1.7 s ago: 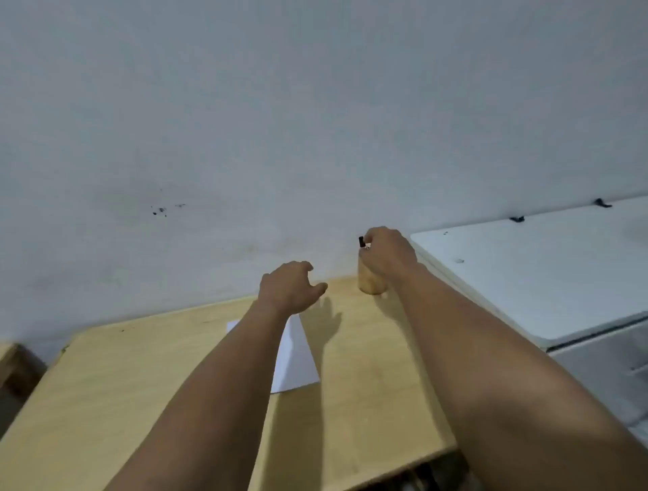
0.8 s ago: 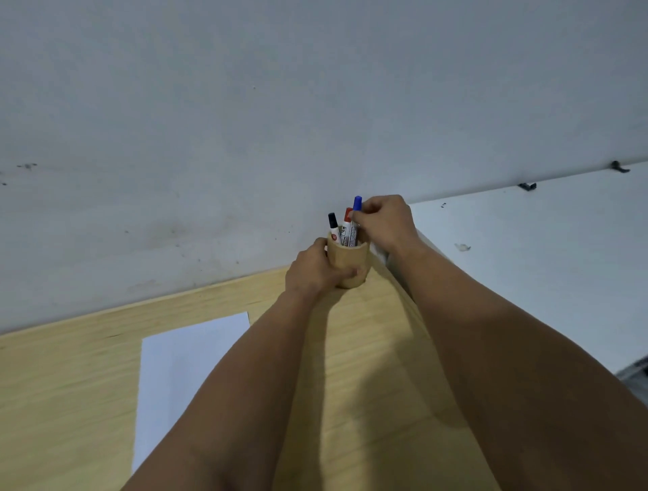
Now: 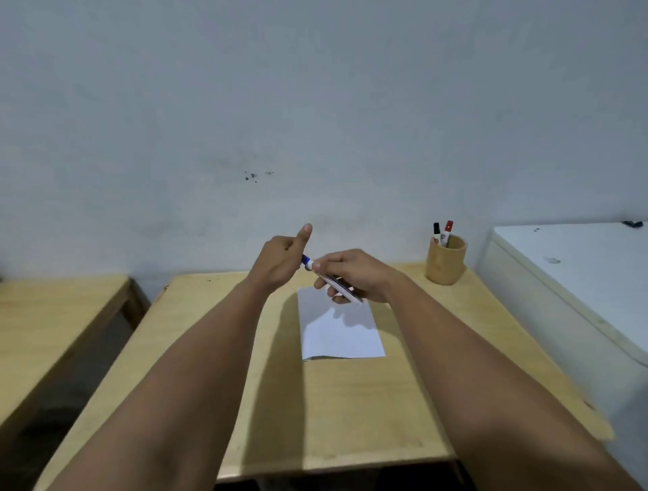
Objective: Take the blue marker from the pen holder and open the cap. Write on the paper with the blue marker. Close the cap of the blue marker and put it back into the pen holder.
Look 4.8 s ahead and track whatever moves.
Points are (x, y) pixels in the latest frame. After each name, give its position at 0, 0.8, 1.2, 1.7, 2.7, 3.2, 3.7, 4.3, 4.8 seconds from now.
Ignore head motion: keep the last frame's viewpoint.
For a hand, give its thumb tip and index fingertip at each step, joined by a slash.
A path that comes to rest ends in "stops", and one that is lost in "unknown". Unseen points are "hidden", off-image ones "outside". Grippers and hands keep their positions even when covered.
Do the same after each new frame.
blue marker: (332, 281) (343, 257) (346, 250) (321, 274) (319, 282) (325, 278) (325, 264) (316, 269) (359, 267)
blue marker cap: (305, 260) hidden hidden (261, 297) (261, 297) (262, 293) (262, 288) (296, 250) (346, 254)
left hand: (308, 224)/(293, 264) (276, 289)/(260, 297) (285, 285)/(266, 283) (311, 344)/(305, 308) (311, 349)/(287, 303) (289, 304)/(276, 285) (268, 290)/(269, 287) (292, 243)/(295, 245) (347, 244)/(350, 253)
right hand: (314, 266)/(312, 273) (335, 251)/(325, 243) (327, 240)/(325, 247) (301, 268)/(298, 276) (298, 280)/(299, 291) (301, 275)/(308, 284) (309, 265)/(308, 258) (312, 274)/(311, 262) (355, 275)/(355, 264)

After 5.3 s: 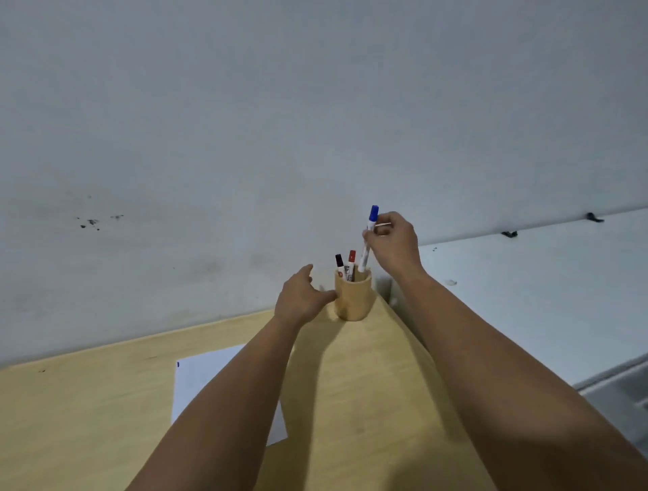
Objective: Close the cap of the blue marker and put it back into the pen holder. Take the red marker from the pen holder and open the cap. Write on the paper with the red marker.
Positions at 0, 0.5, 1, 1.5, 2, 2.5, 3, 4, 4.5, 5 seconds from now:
blue marker: (369, 241) (357, 268) stops
blue marker cap: (374, 214) (359, 253) (351, 254) stops
red marker: (350, 271) (350, 271) (356, 215) (208, 332) (171, 330) (217, 284) (220, 330) (214, 342) stops
red marker cap: (352, 256) (352, 256) (354, 176) (177, 318) (109, 329) (121, 350) (133, 371) stops
left hand: (339, 292)/(309, 263) (357, 302)/(337, 281) (330, 281)/(317, 269) (170, 287)/(175, 328) (93, 314)/(105, 347) (157, 354)/(137, 354) (194, 436)/(172, 371) (181, 468)/(159, 386) (180, 447)/(160, 385) (180, 449)/(160, 387)
right hand: (367, 232)/(373, 225) (348, 260)/(356, 267) (352, 183)/(352, 183) (188, 323)/(186, 328) (164, 338)/(158, 332) (207, 300)/(205, 290) (193, 324)/(189, 341) (193, 348)/(199, 362) (192, 351)/(195, 364) (191, 354)/(194, 368)

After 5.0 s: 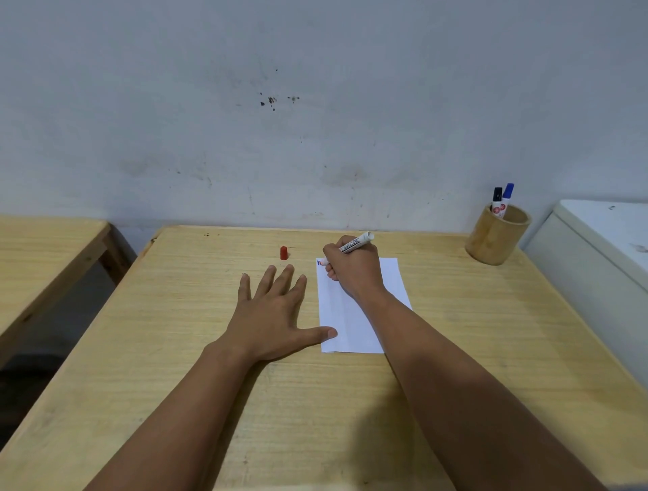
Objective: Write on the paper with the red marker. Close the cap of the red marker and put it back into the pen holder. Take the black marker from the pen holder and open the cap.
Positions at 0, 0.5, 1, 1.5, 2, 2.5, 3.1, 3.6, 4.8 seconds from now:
red marker: (350, 246) (382, 230) (401, 223) (417, 230) (401, 221) (420, 218) (557, 185) (507, 209) (507, 209)
red marker cap: (285, 253) (285, 253) (311, 232) (346, 204) (380, 181) (410, 194) (589, 150) (512, 193) (512, 193)
black marker: (496, 209) (496, 209) (496, 209) (496, 209) (496, 209) (496, 209) (496, 209) (496, 209) (374, 233)
black marker cap: (497, 194) (497, 194) (497, 194) (497, 194) (497, 194) (497, 194) (497, 194) (497, 194) (336, 202)
left hand: (332, 328)/(304, 273) (328, 297)/(301, 273) (292, 253)/(292, 249) (344, 197)/(344, 196) (382, 167)/(383, 168) (414, 187)/(415, 190) (501, 213)/(474, 186) (523, 233)/(494, 210) (341, 144)/(329, 202)
right hand: (331, 252)/(335, 265) (355, 210)/(359, 233) (404, 253)/(378, 215) (400, 237)/(397, 224) (408, 223)/(406, 203) (429, 225)/(426, 209) (571, 176)/(577, 173) (516, 189)/(518, 176) (351, 213)/(344, 220)

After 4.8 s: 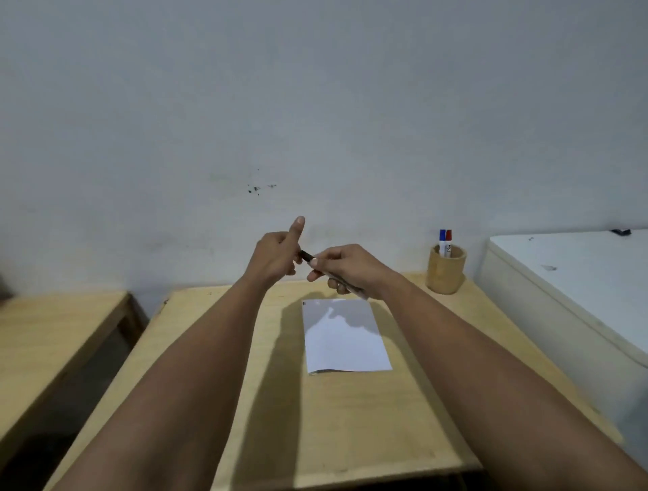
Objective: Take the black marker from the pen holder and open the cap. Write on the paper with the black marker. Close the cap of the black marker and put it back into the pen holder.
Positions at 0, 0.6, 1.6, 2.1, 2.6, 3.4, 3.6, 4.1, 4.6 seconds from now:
black marker: (334, 275) (333, 263) (330, 285) (330, 292) (326, 293) (331, 284) (343, 271) (332, 279) (348, 259)
black marker cap: (305, 256) hidden (270, 304) (270, 304) (270, 304) (271, 306) (268, 299) (297, 247) (325, 236)
left hand: (301, 217)/(299, 256) (267, 268)/(252, 292) (320, 352)/(301, 313) (315, 361)/(289, 316) (315, 361)/(289, 316) (278, 305)/(278, 301) (274, 299)/(275, 295) (296, 240)/(296, 237) (322, 229)/(327, 232)
right hand: (315, 263)/(312, 268) (329, 268)/(336, 263) (310, 277)/(316, 295) (315, 295)/(318, 305) (311, 295)/(313, 305) (307, 276)/(314, 286) (317, 268)/(322, 274) (332, 254)/(324, 257) (346, 262)/(341, 250)

